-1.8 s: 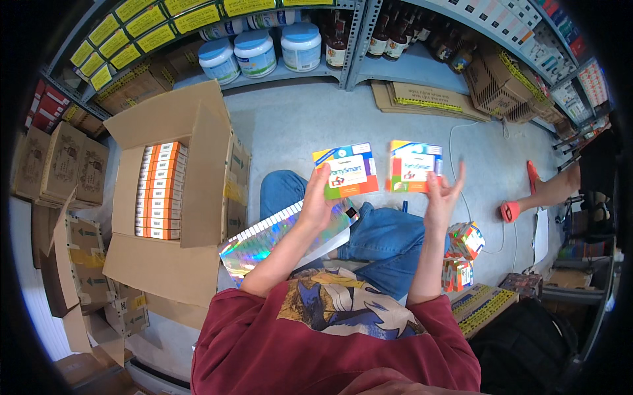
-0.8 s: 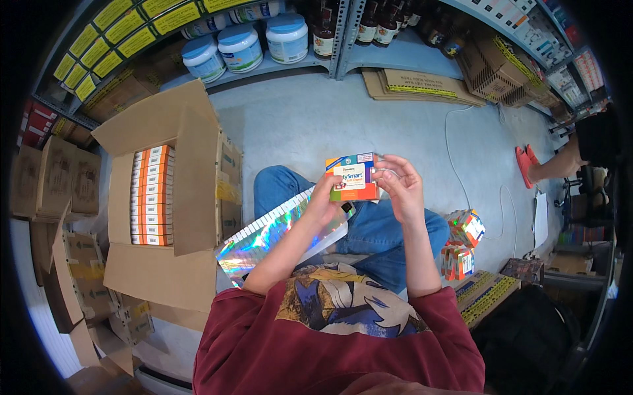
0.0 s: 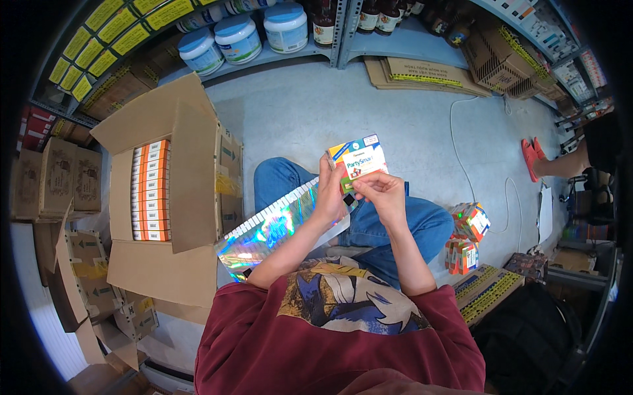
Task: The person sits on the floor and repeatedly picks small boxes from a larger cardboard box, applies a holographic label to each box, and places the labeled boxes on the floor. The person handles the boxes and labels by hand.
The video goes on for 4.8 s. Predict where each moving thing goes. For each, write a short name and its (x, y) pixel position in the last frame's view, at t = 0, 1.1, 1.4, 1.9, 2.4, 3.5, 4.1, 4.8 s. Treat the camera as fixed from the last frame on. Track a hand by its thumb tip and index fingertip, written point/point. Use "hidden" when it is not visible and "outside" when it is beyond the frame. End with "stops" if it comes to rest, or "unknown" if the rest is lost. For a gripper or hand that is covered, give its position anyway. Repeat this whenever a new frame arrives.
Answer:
stack of colorful PartySmart boxes: (358, 163) (327, 167) (383, 174) (488, 268) (473, 261) stops
holographic label sheet with white backing: (280, 228) (280, 228) (280, 228) (280, 228) (280, 228) (301, 231) (300, 233) (303, 236)
left hand: (341, 163)/(340, 150) (316, 153)/(325, 144) (366, 159)/(364, 147) (431, 193)/(431, 174) (182, 172)/(183, 149) (334, 250)/(315, 192) (331, 234)/(327, 209) (334, 217)/(326, 214)
right hand: (355, 183)/(355, 181) (371, 159)/(366, 156) (414, 176)/(397, 168) (483, 268)/(482, 268) (486, 265)/(482, 268) (356, 217)/(338, 188) (350, 221)/(347, 206) (350, 209)/(349, 205)

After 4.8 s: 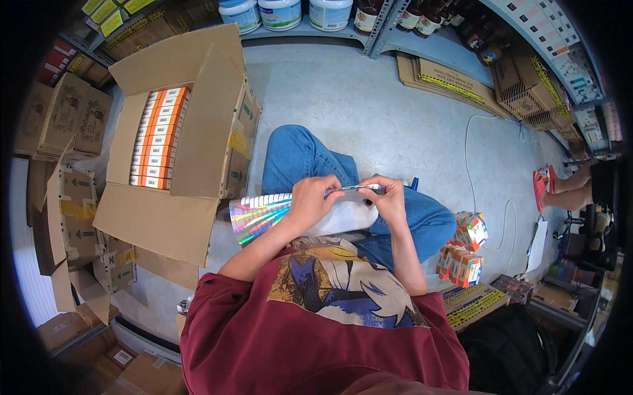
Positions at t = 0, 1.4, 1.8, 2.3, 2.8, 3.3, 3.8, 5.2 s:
holographic label sheet with white backing: (305, 210) (302, 202) (306, 197) stops
large open cardboard box: (178, 143) (178, 143) (178, 143) (168, 149) (166, 133) stops
small holographic labels: hidden (352, 184) (432, 160) (430, 149) (429, 164) (417, 184) (398, 178) (415, 186)
left hand: (344, 194)/(336, 190) (336, 185)/(325, 172) (190, 154)/(175, 138) (206, 145)/(201, 137) (179, 153)/(154, 144) (187, 150)/(163, 137) (168, 146)/(152, 131) (165, 157)/(166, 138)
right hand: (360, 191)/(361, 186) (364, 193)/(359, 183) (438, 167)/(431, 158) (443, 162)/(434, 148) (438, 177)/(429, 160) (426, 190)/(420, 176) (409, 188)/(403, 177) (421, 190)/(417, 183)

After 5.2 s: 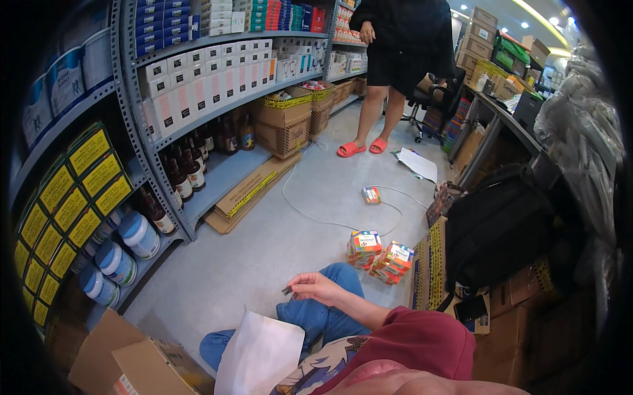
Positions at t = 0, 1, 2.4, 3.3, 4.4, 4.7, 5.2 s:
stack of colorful PartySmart boxes: hidden hidden (232, 276) (251, 295) (247, 284) stops
small holographic labels: (288, 290) (276, 299) (312, 254) (274, 272) (260, 301) (259, 301) hidden
left hand: outside (198, 376)/(179, 358) (215, 287)/(221, 275) (254, 312)/(254, 293) (240, 285)/(239, 282) (239, 286)/(238, 283) (240, 290)/(233, 286)
right hand: (293, 288)/(288, 287) (283, 295)/(277, 295) (322, 256)/(313, 252) (287, 263)/(276, 272) (260, 299)/(261, 299) (259, 300)/(260, 300) (266, 285)/(270, 270)

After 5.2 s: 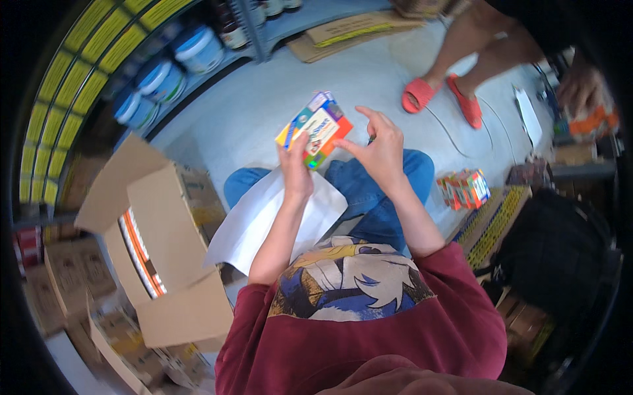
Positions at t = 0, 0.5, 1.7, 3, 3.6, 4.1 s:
stack of colorful PartySmart boxes: (315, 130) (404, 150) (394, 145) (491, 189) hidden hidden
left hand: (303, 132)/(295, 124) (378, 139)/(383, 138) (382, 143)/(384, 138) (406, 178)/(411, 161) (148, 258)/(144, 253) (169, 242)/(161, 232)
right hand: (338, 140)/(352, 123) (426, 169)/(421, 171) (395, 167)/(415, 163) (495, 195)/(491, 200) (498, 137)/(499, 127) (476, 114)/(476, 106)

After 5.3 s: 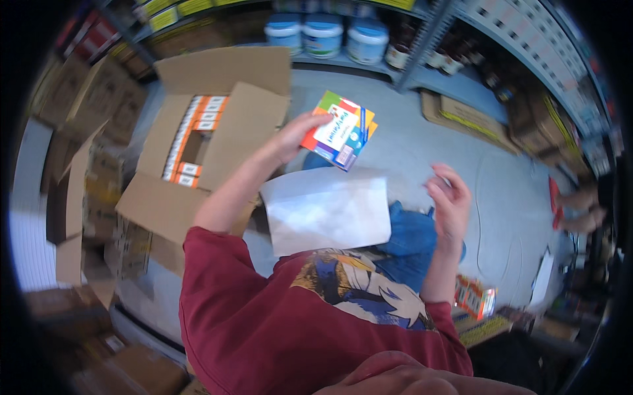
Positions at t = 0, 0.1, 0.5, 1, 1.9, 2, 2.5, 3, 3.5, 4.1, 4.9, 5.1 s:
stack of colorful PartySmart boxes: (339, 130) (375, 138) (441, 192) (433, 179) (433, 183) (435, 184) (454, 229) (459, 244) (473, 236) (472, 231) (499, 304) (496, 301)
left hand: (326, 114)/(334, 116) (359, 126)/(370, 126) (410, 187)/(415, 175) (423, 174)/(412, 167) (427, 180)/(416, 171) (426, 181)/(415, 171) (439, 213)/(436, 202) (448, 231)/(446, 230) (457, 228)/(460, 224) (458, 225)/(457, 223) (474, 258)/(477, 251) (414, 204)/(427, 187)
right hand: (431, 188)/(438, 169) (427, 185)/(436, 167) (447, 200)/(442, 190) (429, 205)/(441, 192) (421, 205)/(440, 200) (419, 206)/(441, 200) (449, 250)/(451, 245) (484, 313)/(477, 316) (460, 252)/(471, 253) (451, 243)/(465, 243) (499, 309)/(504, 315) (495, 310)/(501, 317)

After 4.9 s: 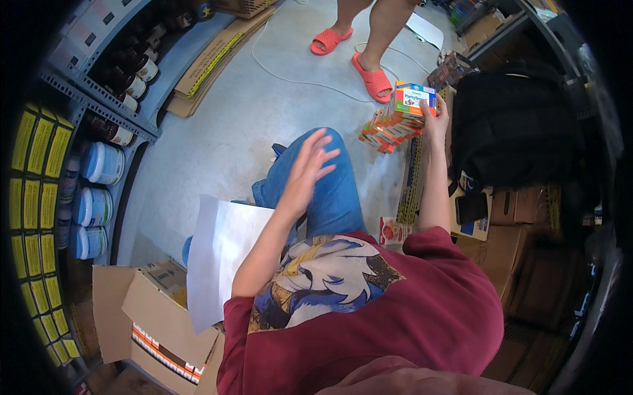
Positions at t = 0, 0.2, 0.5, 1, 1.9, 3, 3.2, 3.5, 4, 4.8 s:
holographic label sheet with white backing: (228, 259) (228, 259) (242, 264) (252, 263) (249, 269) (247, 285) stops
stack of colorful PartySmart boxes: (414, 101) (410, 100) (391, 127) hidden hidden hidden hidden hidden hidden hidden
stack of colorful PartySmart boxes: hidden hidden hidden (149, 336) (149, 336) (149, 336) (149, 336) (149, 336) (154, 327) (131, 263)
large open cardboard box: (163, 326) (163, 326) (163, 326) (163, 326) (163, 326) (163, 326) (177, 354) (173, 353) stops
small holographic labels: hidden hidden hidden hidden hidden (228, 231) (193, 244) (158, 323) (170, 302) (149, 229)
left hand: (320, 150)/(321, 131) (218, 232)/(211, 200) (223, 286)/(198, 275) (250, 285)/(236, 284) (239, 250)/(230, 252) (175, 347)/(172, 355) (165, 357)/(175, 341) (190, 321)/(186, 306) (167, 336)/(150, 325) (127, 266)/(123, 242)
right hand: (421, 102)/(432, 96) (421, 104)/(434, 98) (294, 115)/(294, 106) (249, 243)/(219, 235) (243, 234)/(233, 231) (232, 229)/(229, 229) (190, 240)/(189, 241) (155, 314)/(155, 315) (166, 297)/(165, 298) (146, 217)/(148, 221)

